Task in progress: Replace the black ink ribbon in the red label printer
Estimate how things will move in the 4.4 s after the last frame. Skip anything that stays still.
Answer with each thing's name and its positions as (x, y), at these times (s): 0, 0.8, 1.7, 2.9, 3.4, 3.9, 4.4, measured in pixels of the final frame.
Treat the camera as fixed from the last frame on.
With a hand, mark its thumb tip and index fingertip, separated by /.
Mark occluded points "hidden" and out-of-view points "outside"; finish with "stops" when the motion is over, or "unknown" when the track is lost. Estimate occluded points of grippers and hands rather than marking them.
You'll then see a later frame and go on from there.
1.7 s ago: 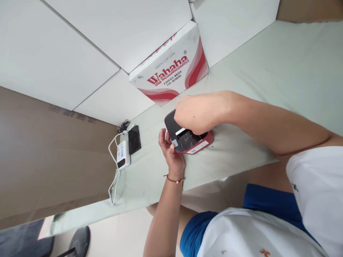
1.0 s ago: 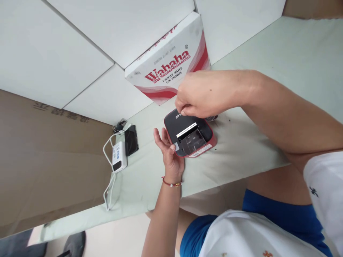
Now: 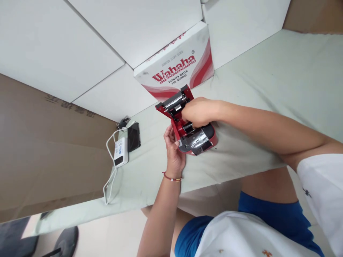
black ink ribbon roll: (192, 128) (245, 118) stops
black ink ribbon roll: (212, 113) (209, 111) (190, 126) (189, 124) (189, 124) (193, 129) (190, 137)
left hand: (178, 140)/(171, 126) (178, 140)/(171, 126) (178, 140)/(171, 127) (178, 141)/(167, 126) (178, 141)/(173, 128) (182, 143)/(187, 135) (187, 156)/(182, 145)
right hand: (194, 125)/(190, 126) (211, 113)/(210, 110) (191, 123)/(188, 122) unknown

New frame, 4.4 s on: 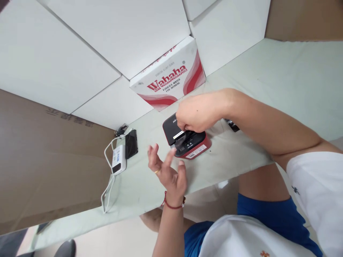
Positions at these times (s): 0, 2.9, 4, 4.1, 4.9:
black ink ribbon roll: (233, 126) hidden (184, 135) stops
left hand: (180, 160)/(175, 150) (175, 144)/(164, 127) (176, 144)/(161, 125) (176, 144)/(162, 125) (165, 141)/(156, 126)

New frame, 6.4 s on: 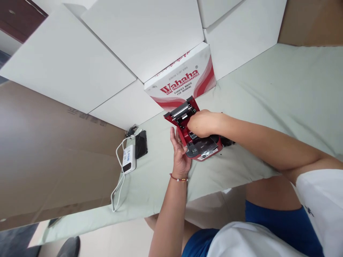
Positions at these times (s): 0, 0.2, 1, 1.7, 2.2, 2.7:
black ink ribbon roll: (227, 142) (227, 142) (220, 122) (195, 132) (197, 132) hidden

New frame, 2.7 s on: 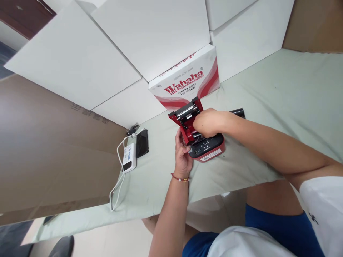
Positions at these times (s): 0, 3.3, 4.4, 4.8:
black ink ribbon roll: (237, 114) (237, 114) (237, 116) (218, 128)
black ink ribbon roll: hidden (197, 136) (226, 145) (226, 145)

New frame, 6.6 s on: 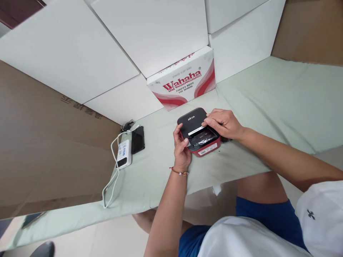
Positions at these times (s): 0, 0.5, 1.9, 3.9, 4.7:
black ink ribbon roll: (203, 139) (203, 139) (203, 139) hidden (251, 154)
black ink ribbon roll: (225, 138) (225, 138) (225, 138) (225, 138) (221, 125)
left hand: (186, 138)/(181, 126) (187, 140)/(172, 121) (188, 142)/(173, 122) (189, 142)/(181, 125) (188, 141)/(180, 125)
right hand: (205, 120)/(202, 129) (204, 121)/(203, 130) (218, 102)/(213, 117) unknown

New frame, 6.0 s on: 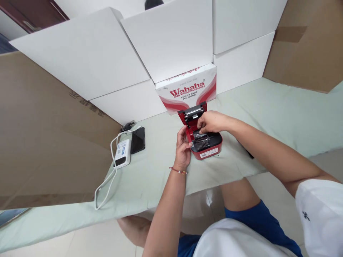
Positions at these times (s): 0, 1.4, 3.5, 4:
left hand: (191, 144)/(186, 127) (174, 134)/(183, 128) (192, 141)/(186, 127) (192, 142)/(187, 127)
right hand: (202, 132)/(199, 130) (209, 122)/(207, 129) (210, 132)/(206, 133) unknown

